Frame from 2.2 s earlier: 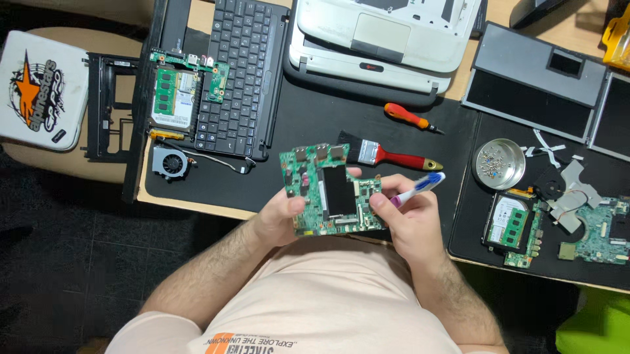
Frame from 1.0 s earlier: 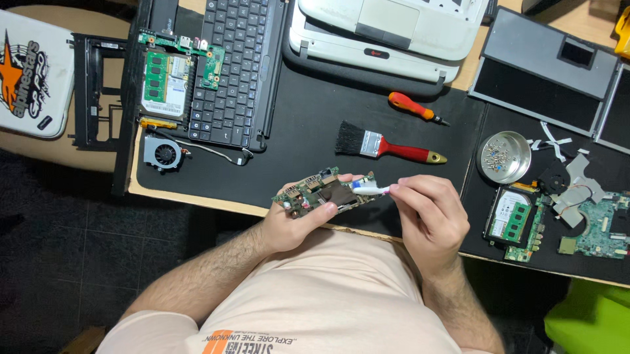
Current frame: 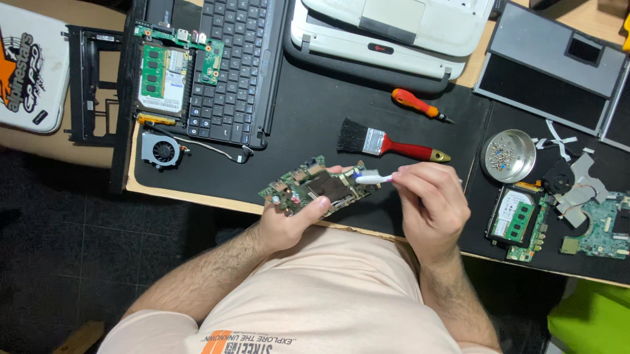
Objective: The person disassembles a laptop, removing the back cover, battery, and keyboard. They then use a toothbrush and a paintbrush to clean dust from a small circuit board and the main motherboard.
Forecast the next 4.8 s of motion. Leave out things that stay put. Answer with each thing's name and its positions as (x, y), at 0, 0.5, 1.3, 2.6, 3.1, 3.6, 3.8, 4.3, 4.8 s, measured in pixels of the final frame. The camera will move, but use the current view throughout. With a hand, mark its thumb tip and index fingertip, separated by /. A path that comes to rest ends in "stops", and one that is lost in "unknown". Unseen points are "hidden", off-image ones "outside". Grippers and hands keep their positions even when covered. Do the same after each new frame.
white and pink toothbrush: (402, 178) (404, 178) (398, 175) (383, 181) (390, 178) (396, 174) (404, 172) (401, 174) (394, 184)
left hand: (329, 197)/(339, 173) (333, 201)/(344, 179) (334, 195)/(342, 172) (326, 188)/(331, 163) (330, 189)/(336, 169) (337, 201)/(339, 178) (335, 199)/(344, 177) (335, 198)/(344, 173) (325, 189)/(331, 165)
right hand: (396, 175)/(392, 177) (395, 173)/(392, 175) (388, 170)/(380, 173) (377, 177)/(375, 175) (387, 174)/(385, 175) (396, 169)/(391, 171) (401, 168)/(396, 170) (397, 171)/(393, 171) (390, 177)/(387, 178)

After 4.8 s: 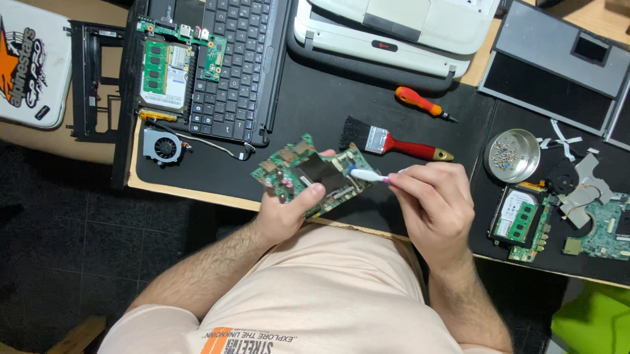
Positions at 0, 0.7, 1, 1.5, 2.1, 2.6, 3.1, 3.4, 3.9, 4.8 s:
green laptop motherboard: (315, 180) (317, 180) (318, 181) (313, 171) (313, 175) (309, 167) (313, 166) (313, 166) (313, 166) (323, 177)
white and pink toothbrush: (396, 183) (392, 177) (396, 174) (405, 180) (400, 179) (404, 191) (393, 197) (392, 198) (387, 196) (398, 183)
left hand: (326, 187)/(333, 163) (327, 192)/(333, 159) (324, 193)/(332, 160) (321, 185)/(326, 152) (322, 184)/(324, 152) (318, 177)/(320, 145) (320, 175)/(321, 141) (322, 174)/(322, 142) (320, 174)/(319, 140) (336, 185)/(342, 158)
right hand: (393, 176)/(389, 177) (359, 187)/(371, 164) (356, 184)/(366, 162) (369, 191)/(378, 156) (366, 186)/(372, 161) (404, 190)/(395, 179) (387, 194)/(380, 188) (384, 194)/(374, 190) (384, 195)/(375, 191) (392, 179)/(384, 178)

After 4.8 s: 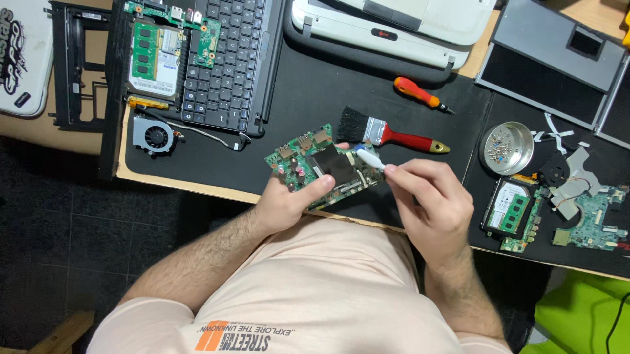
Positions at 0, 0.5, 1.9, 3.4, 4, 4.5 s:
green laptop motherboard: (322, 168) (323, 165) (329, 191) (323, 181) (326, 184) (320, 179)
white and pink toothbrush: (398, 175) (409, 164) (390, 171) (373, 187) (369, 183) (367, 182)
left hand: (335, 176)/(342, 149) (330, 172)/(337, 143) (301, 250)/(343, 144) (311, 224)/(333, 145) (313, 228)/(329, 143) (309, 223)/(320, 137)
right hand: (391, 171)/(384, 170) (408, 157)/(394, 161) (377, 172)/(382, 159) (371, 183)/(363, 179) (366, 181)/(359, 175) (365, 182)/(360, 178)

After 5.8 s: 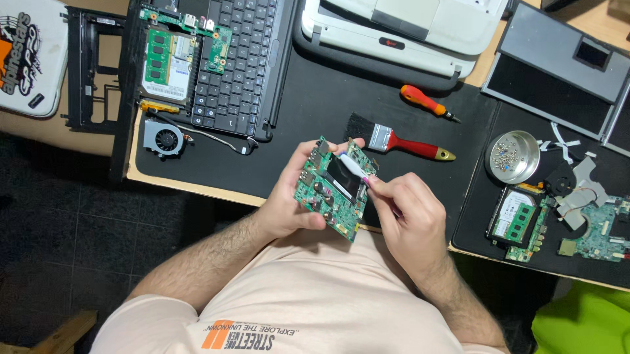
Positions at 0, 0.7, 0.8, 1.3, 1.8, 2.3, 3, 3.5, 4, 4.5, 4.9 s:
green laptop motherboard: (336, 189) (328, 186) (326, 184) (324, 183) (332, 188) (333, 189) (321, 187) (319, 185) (325, 183) (317, 180) (319, 183)
white and pink toothbrush: (374, 189) (374, 189) (374, 192) (374, 189) (371, 185) (373, 187) (412, 124) (422, 128) stops
red-handled paintbrush: (397, 142) (397, 142) (397, 142) (397, 142) (397, 142) (397, 142) (397, 142) (424, 171) (386, 198) (384, 192) (375, 195)
left hand: (325, 235)/(335, 148) (309, 225)/(327, 143) (314, 228)/(327, 145) (307, 220)/(325, 141) (321, 231)/(333, 148) (320, 239)/(329, 152) (287, 213)/(330, 146) (292, 212)/(329, 148) (313, 216)/(327, 142) (311, 226)/(315, 146) (313, 234)/(320, 149)
right hand: (372, 187)/(368, 184) (372, 187)/(369, 187) (371, 186)/(368, 188) (371, 186)/(367, 186) (368, 183)/(365, 180) (369, 185)/(367, 183) (407, 149)/(413, 143) (438, 182)/(460, 186) (410, 228)/(449, 232) (409, 209)/(439, 207) (395, 224)/(428, 221)

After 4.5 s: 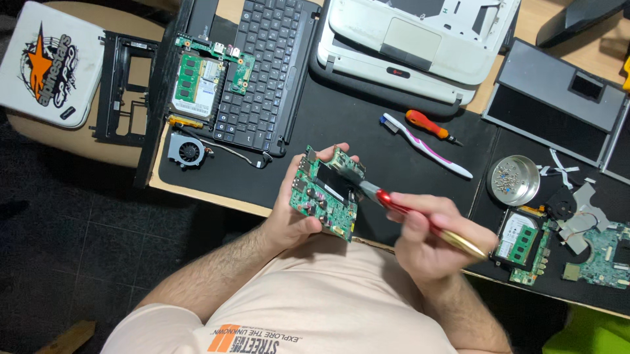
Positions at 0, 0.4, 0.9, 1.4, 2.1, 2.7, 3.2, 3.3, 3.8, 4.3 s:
red-handled paintbrush: (390, 201) (382, 204) (396, 207) (394, 204) (378, 205) (373, 198) (373, 197) (392, 203) (381, 207) (399, 206)
right hand: (413, 220)/(441, 219) (399, 234)/(431, 232) (417, 218)/(443, 220) (420, 224)/(446, 223) (387, 228)/(417, 229) (383, 216)/(407, 219) (382, 216)/(407, 217) (406, 214)/(428, 218) (396, 229)/(428, 239) (423, 219)/(446, 222)

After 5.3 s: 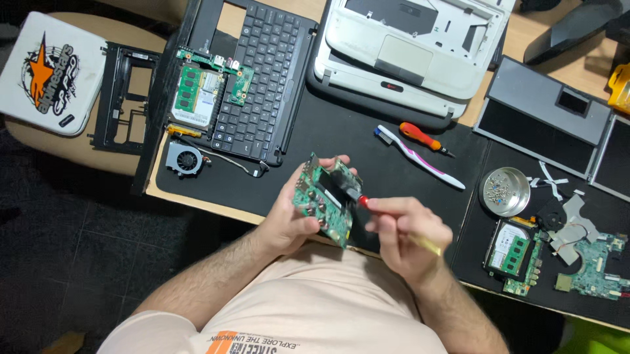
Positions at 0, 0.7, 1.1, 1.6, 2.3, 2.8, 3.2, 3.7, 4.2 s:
green laptop motherboard: (326, 199) (326, 197) (331, 200) (330, 200) (327, 201) (317, 187) (321, 189) (325, 198) (334, 198)
white and pink toothbrush: (419, 159) (419, 159) (419, 159) (419, 159) (419, 159) (419, 159) (418, 155) (421, 171) (390, 250)
red-handled paintbrush: (370, 206) (387, 211) (385, 217) (380, 211) (408, 220) (400, 191) stops
left hand: (318, 233)/(333, 165) (318, 231)/(335, 160) (323, 237)/(336, 166) (329, 242)/(335, 168) (307, 233)/(333, 164) (285, 187)/(330, 152) (282, 174)/(334, 160) (273, 171)/(342, 172) (287, 157)/(353, 176)
right hand: (381, 218)/(399, 225) (401, 228)/(428, 231) (409, 243)/(437, 255) (393, 220)/(412, 232) (438, 232)/(461, 242) (412, 221)/(412, 223) (416, 177)/(419, 160) (423, 176)/(421, 167) (368, 226)/(371, 225)

